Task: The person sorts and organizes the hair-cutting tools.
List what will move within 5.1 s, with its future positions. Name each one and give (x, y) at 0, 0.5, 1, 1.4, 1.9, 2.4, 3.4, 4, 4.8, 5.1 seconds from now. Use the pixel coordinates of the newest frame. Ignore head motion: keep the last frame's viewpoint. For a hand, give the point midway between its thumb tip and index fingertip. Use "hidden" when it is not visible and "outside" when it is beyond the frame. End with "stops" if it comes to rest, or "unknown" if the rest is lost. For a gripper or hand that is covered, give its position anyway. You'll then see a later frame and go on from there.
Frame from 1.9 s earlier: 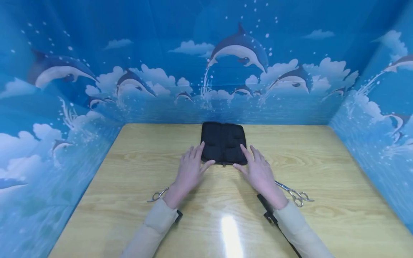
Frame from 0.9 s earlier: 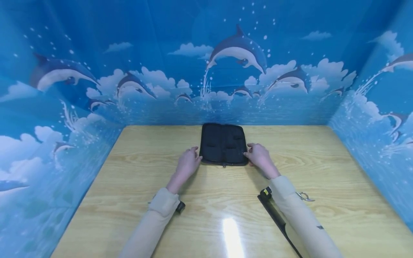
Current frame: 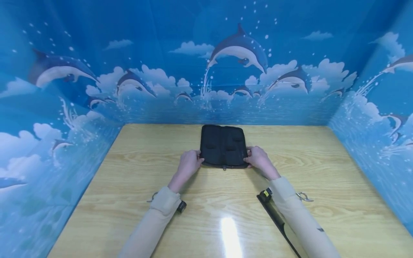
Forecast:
black zippered tool case: (223, 147) (225, 150) (224, 154) (224, 156) (224, 160) (224, 163) (224, 171) stops
left hand: (201, 155) (202, 158) (201, 164) (201, 168) (199, 173) (200, 177) (198, 185) (199, 188) (199, 178) (200, 177)
right hand: (245, 153) (247, 156) (247, 159) (247, 161) (247, 166) (248, 170) (248, 180) (249, 181) (269, 205) (266, 203)

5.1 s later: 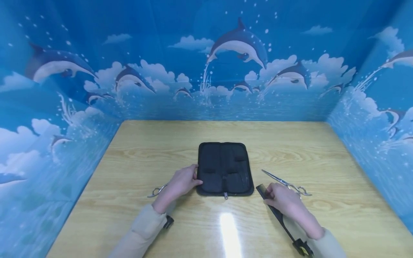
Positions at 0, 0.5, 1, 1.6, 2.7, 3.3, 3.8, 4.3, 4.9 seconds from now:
black tail comb: (279, 217) (280, 211) (271, 191) (233, 168) (226, 169) (209, 145) (201, 140) (201, 145) (205, 153)
left hand: (200, 173) (200, 173) (198, 167) (222, 158) (228, 162) (209, 143) (198, 135) (196, 135) (201, 142)
right hand: (265, 198) (265, 194) (263, 171) (234, 150) (230, 152) (241, 154) (250, 163) (249, 167) (248, 173)

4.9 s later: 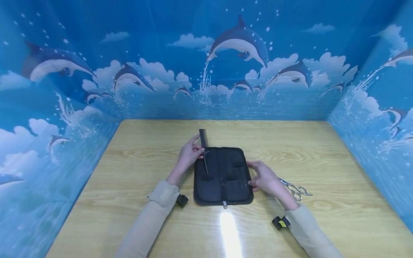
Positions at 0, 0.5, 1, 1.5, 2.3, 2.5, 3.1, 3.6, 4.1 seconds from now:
black tail comb: (205, 153) (206, 159) (208, 163) (208, 166) (208, 172) (209, 173) (208, 172) (207, 173) (209, 166)
left hand: (201, 141) (204, 147) (206, 151) (205, 153) (205, 160) (205, 160) (207, 154) (207, 158) (211, 163)

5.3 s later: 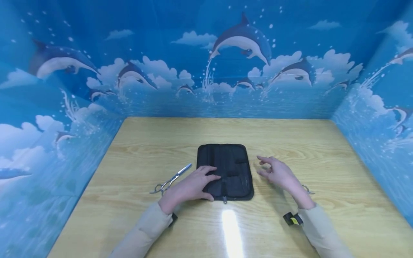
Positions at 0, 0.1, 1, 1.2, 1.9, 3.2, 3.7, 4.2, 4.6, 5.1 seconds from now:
silver pointed cutting scissors: (305, 189) (305, 189) (286, 181) (285, 178) (271, 162) (232, 184) (228, 204) (228, 201) (230, 198) (232, 196)
left hand: (216, 189) (217, 190) (218, 191) (218, 191) (222, 175) (228, 191) (226, 209) (227, 207) stops
right hand: (258, 165) (269, 164) (281, 181) (282, 178) (267, 154) (231, 169) (243, 168) (243, 177) (243, 178) unknown

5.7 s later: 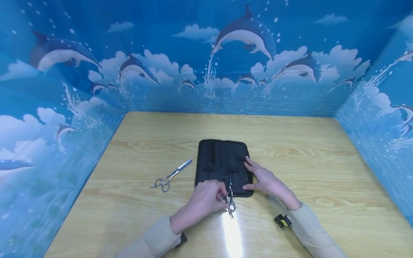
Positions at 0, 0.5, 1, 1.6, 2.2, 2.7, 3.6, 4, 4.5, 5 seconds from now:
silver pointed cutting scissors: (230, 192) (232, 185) (232, 180) (232, 177) (232, 177) (231, 176) (231, 168) (231, 168) (232, 167) (231, 173)
left hand: (227, 203) (227, 197) (228, 192) (228, 189) (225, 189) (225, 188) (225, 182) (226, 177) (226, 178) (206, 161)

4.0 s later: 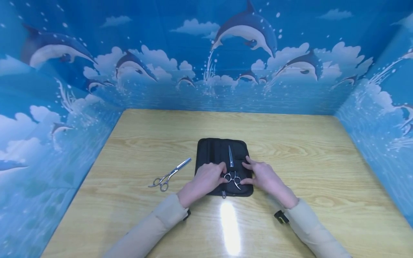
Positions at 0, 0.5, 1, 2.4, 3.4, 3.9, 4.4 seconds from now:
silver thinning shears: (170, 174) (170, 174) (170, 174) (171, 171) (198, 148) (212, 155) (216, 154)
left hand: (226, 177) (226, 177) (205, 161) (172, 170) (199, 141) (213, 149) (218, 150)
right hand: (241, 173) (241, 173) (241, 173) (242, 175) (233, 148) (228, 148) (233, 148)

